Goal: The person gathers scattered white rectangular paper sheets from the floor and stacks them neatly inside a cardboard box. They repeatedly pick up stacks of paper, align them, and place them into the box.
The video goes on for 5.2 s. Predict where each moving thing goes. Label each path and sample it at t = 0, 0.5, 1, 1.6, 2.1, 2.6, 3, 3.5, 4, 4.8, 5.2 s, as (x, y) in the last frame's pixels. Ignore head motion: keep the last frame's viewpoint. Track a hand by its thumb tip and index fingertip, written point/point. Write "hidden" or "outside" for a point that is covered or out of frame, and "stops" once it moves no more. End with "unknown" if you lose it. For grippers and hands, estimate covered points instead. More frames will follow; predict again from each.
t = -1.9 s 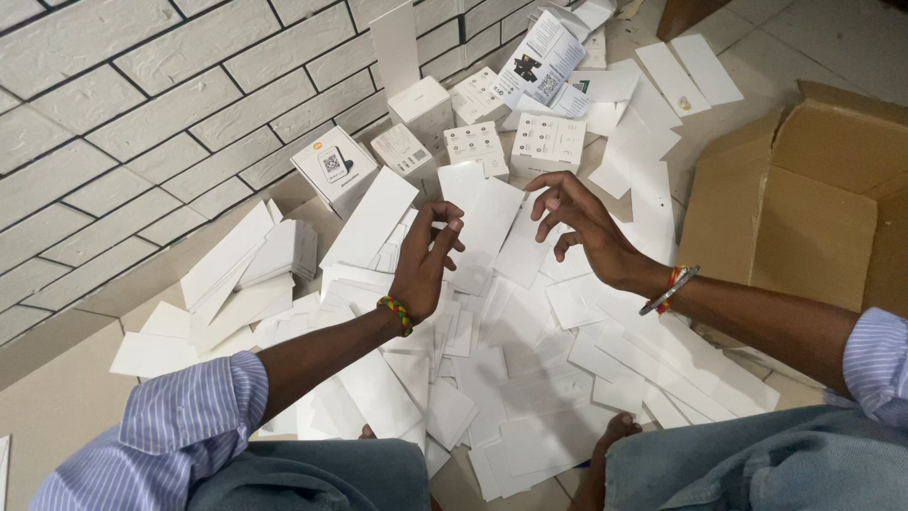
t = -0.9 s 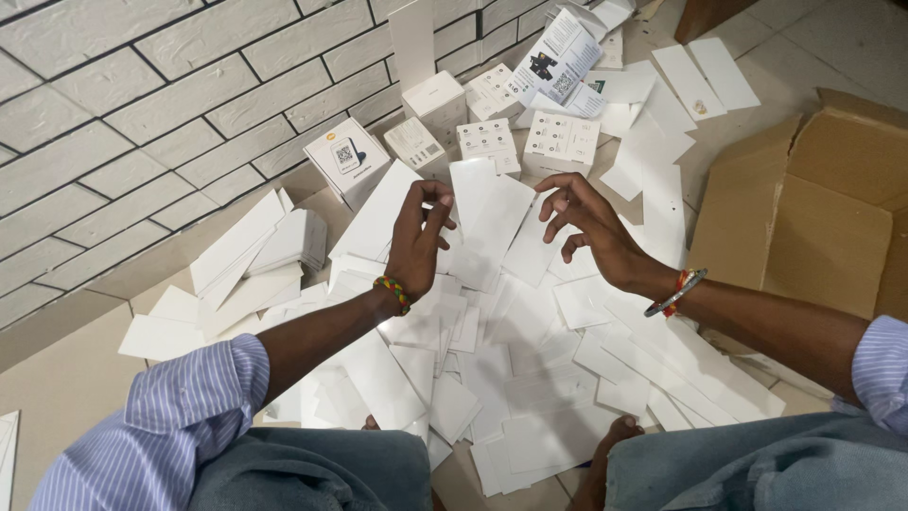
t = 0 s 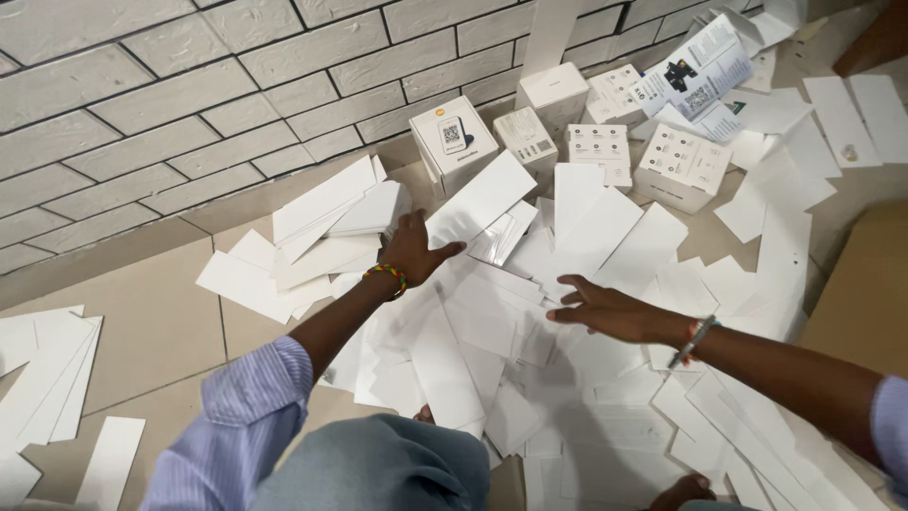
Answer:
stack of white paper sheets: (480, 204) (481, 202) (517, 207) (662, 209) (799, 293) (810, 332) (806, 329) (781, 312) (682, 286) (623, 307) (621, 310)
left hand: (462, 249)/(417, 210) (472, 255)/(431, 216) (474, 254)/(439, 204) (578, 311)/(539, 199) (689, 370)/(664, 233) (683, 388)/(673, 273) (667, 362)/(678, 271) (677, 366)/(684, 279) (652, 342)/(642, 260) (621, 347)/(620, 281) (613, 357)/(618, 287)
right hand: (552, 313)/(558, 279) (477, 235)/(497, 254) (498, 226)/(511, 224) (659, 214)/(678, 206) (805, 294)/(835, 282) (806, 327)/(822, 328) (778, 335)/(801, 329) (732, 322)/(753, 317) (648, 308)/(659, 302) (604, 356)/(641, 259) (609, 359)/(636, 262)

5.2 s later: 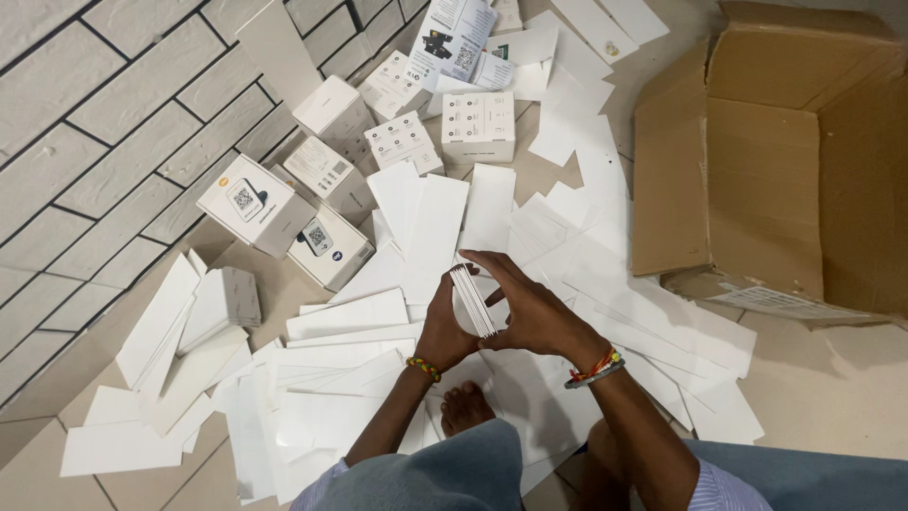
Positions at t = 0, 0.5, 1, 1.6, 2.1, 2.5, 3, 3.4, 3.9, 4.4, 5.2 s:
stack of white paper sheets: (472, 301) (494, 301) (531, 281) (656, 148) (658, 254) (629, 315) (656, 302) (819, 201) (765, 273) (666, 263) (675, 274)
open brown cardboard box: (773, 168) (773, 168) (773, 168) (773, 168) (775, 175) (768, 186) (822, 243) (834, 233) stops
white rectangular paper sheet: hidden hidden hidden hidden hidden hidden hidden hidden (781, 268) (816, 256) (713, 328)
left hand: (498, 335)/(471, 270) (519, 337)/(499, 271) (545, 324)/(533, 262) (672, 180)/(679, 153) (682, 253)/(687, 266) (656, 306)/(654, 315) (686, 298)/(675, 317) (848, 185)/(835, 196) (779, 253)/(776, 252) (665, 256)/(672, 252) (667, 265)/(678, 263)
right hand: (485, 351)/(461, 251) (499, 350)/(482, 265) (530, 328)/(530, 251) (684, 154)/(689, 70) (795, 305)/(785, 268) (753, 312)/(741, 298) (742, 285)/(728, 298) (837, 229)/(815, 213) (824, 262)/(809, 241) (833, 255)/(825, 242) (767, 342)/(725, 295)

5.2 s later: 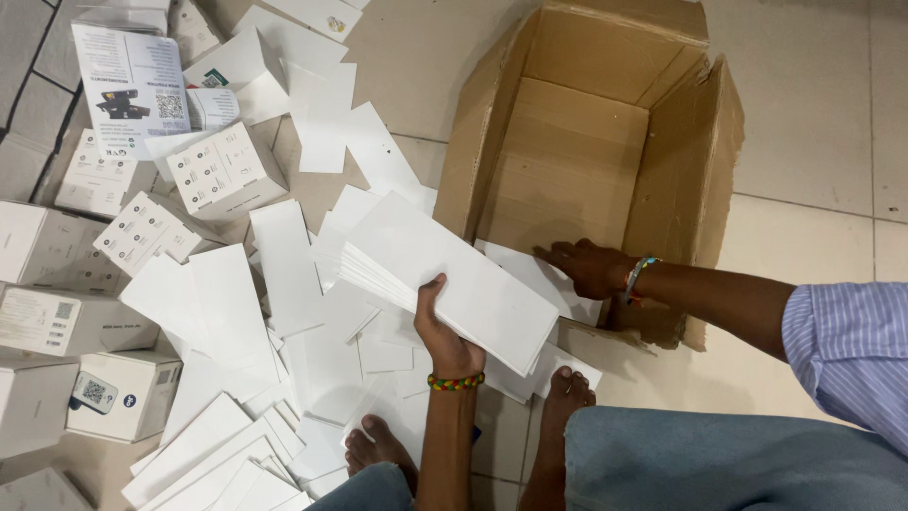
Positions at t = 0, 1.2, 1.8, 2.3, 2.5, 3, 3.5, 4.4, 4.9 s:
stack of white paper sheets: (451, 284) (479, 282) (472, 275) stops
white rectangular paper sheet: hidden (561, 173) (543, 222) (542, 222) (540, 221) (551, 216) stops
white rectangular paper sheet: hidden hidden hidden hidden hidden hidden (529, 190) (554, 186) (550, 190)
left hand: (437, 281)/(453, 267) (482, 273)/(489, 250) (466, 270)/(476, 242) (452, 268)/(466, 239) (449, 272)/(462, 241) (460, 275)/(466, 252) (471, 267)/(470, 245) (464, 262)/(465, 238) (459, 262)/(468, 239)
right hand: (584, 280)/(537, 246) (597, 178)/(598, 169) (574, 222)/(569, 211) (582, 221)/(566, 208) (582, 224)/(565, 208) (569, 202)/(564, 180) (560, 199)/(546, 175) (577, 185)/(567, 168) (587, 192)/(567, 170)

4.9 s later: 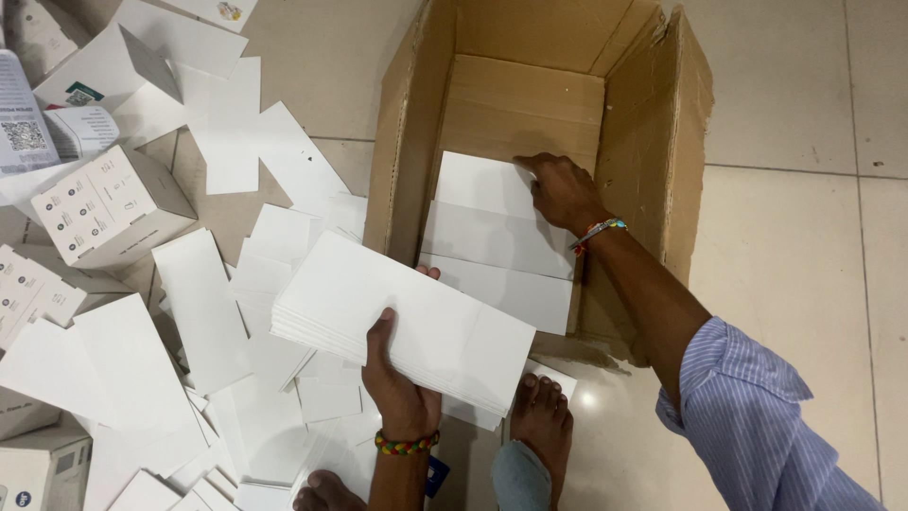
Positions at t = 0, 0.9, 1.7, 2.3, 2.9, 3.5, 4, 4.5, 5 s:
white rectangular paper sheet: hidden (486, 149) (504, 138) (500, 139) (512, 142) (514, 138) (506, 140) stops
left hand: (386, 313)/(401, 273) (403, 308)/(401, 275) stops
right hand: (546, 187)/(520, 162) (539, 146)/(519, 127) (550, 122)/(538, 115) (528, 162)/(528, 122) (523, 209)/(518, 160) (529, 199)/(518, 158) (515, 244)/(519, 201) (515, 264)/(518, 218) (515, 262)/(517, 215)

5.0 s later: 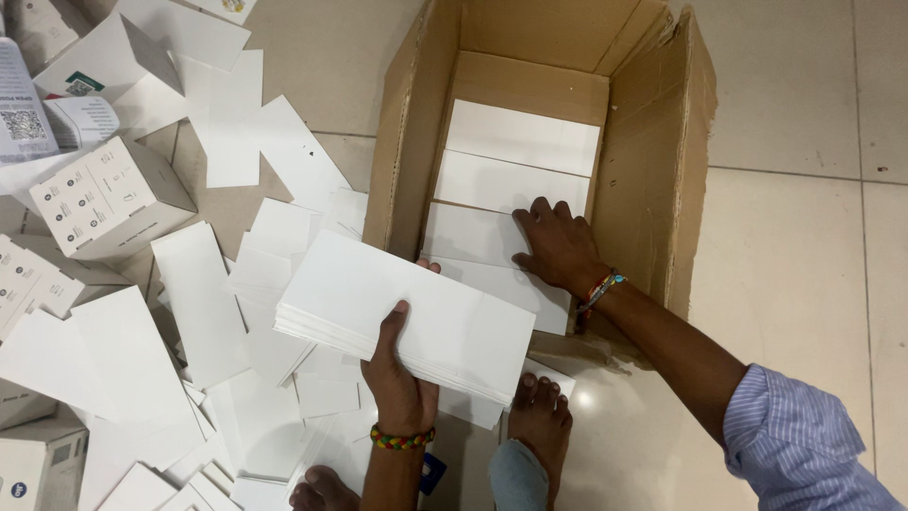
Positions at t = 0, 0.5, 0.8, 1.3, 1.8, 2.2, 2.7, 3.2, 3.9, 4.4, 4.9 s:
stack of white paper sheets: (407, 317) (411, 308) (412, 313) (406, 320) (401, 318) (404, 318) (431, 288) (430, 293) (426, 310) (432, 310) (437, 304)
white rectangular paper sheet: hidden hidden (426, 294) (455, 201) (513, 60) (531, 91) stops
white rectangular paper sheet: hidden hidden hidden hidden hidden hidden (447, 270) (447, 274) (504, 291) (503, 292) (512, 295)
left hand: (404, 303)/(402, 268) (397, 298)/(399, 281) (402, 306)/(397, 290) (392, 311)/(399, 278) (389, 306)/(386, 270) (388, 306)/(395, 272) (429, 281)/(420, 260) (429, 284)/(420, 267) (402, 295)/(437, 266) (406, 294)/(449, 263) (430, 286)/(424, 275)
right hand: (519, 263)/(521, 217) (476, 261)/(467, 245) (467, 294)/(458, 269) (497, 216)/(494, 196) (573, 102)/(538, 57) (554, 152)/(541, 110) (482, 274)/(470, 241) (484, 270)/(476, 249) (518, 292)/(509, 275) (513, 287)/(506, 260) (487, 304)/(475, 268)

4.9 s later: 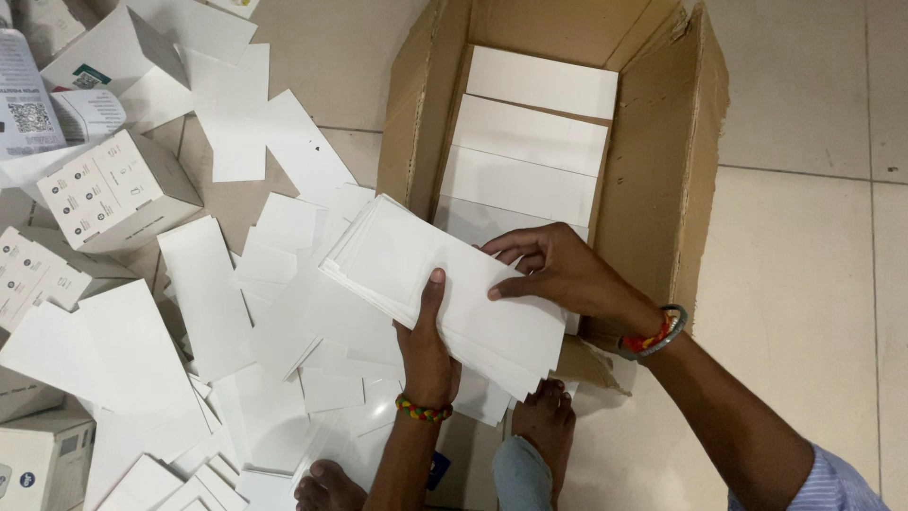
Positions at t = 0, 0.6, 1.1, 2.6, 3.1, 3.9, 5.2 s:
white rectangular paper sheet: (457, 284) (510, 211) (506, 232) (500, 235) (503, 236) (508, 239) hidden
white rectangular paper sheet: hidden hidden hidden hidden (491, 206) (512, 182) (493, 172)
left hand: (435, 278)/(427, 267) (417, 278)/(449, 253) (420, 278)/(446, 254) (423, 282)/(455, 258) (441, 274)/(452, 258) (434, 275)/(455, 257) (445, 285)/(443, 267)
right hand: (492, 296)/(480, 260) (552, 204)/(539, 189) (542, 218)/(529, 204) (522, 242)/(527, 218) (525, 217)/(523, 201) (545, 182)/(535, 154) (501, 235)/(497, 222)

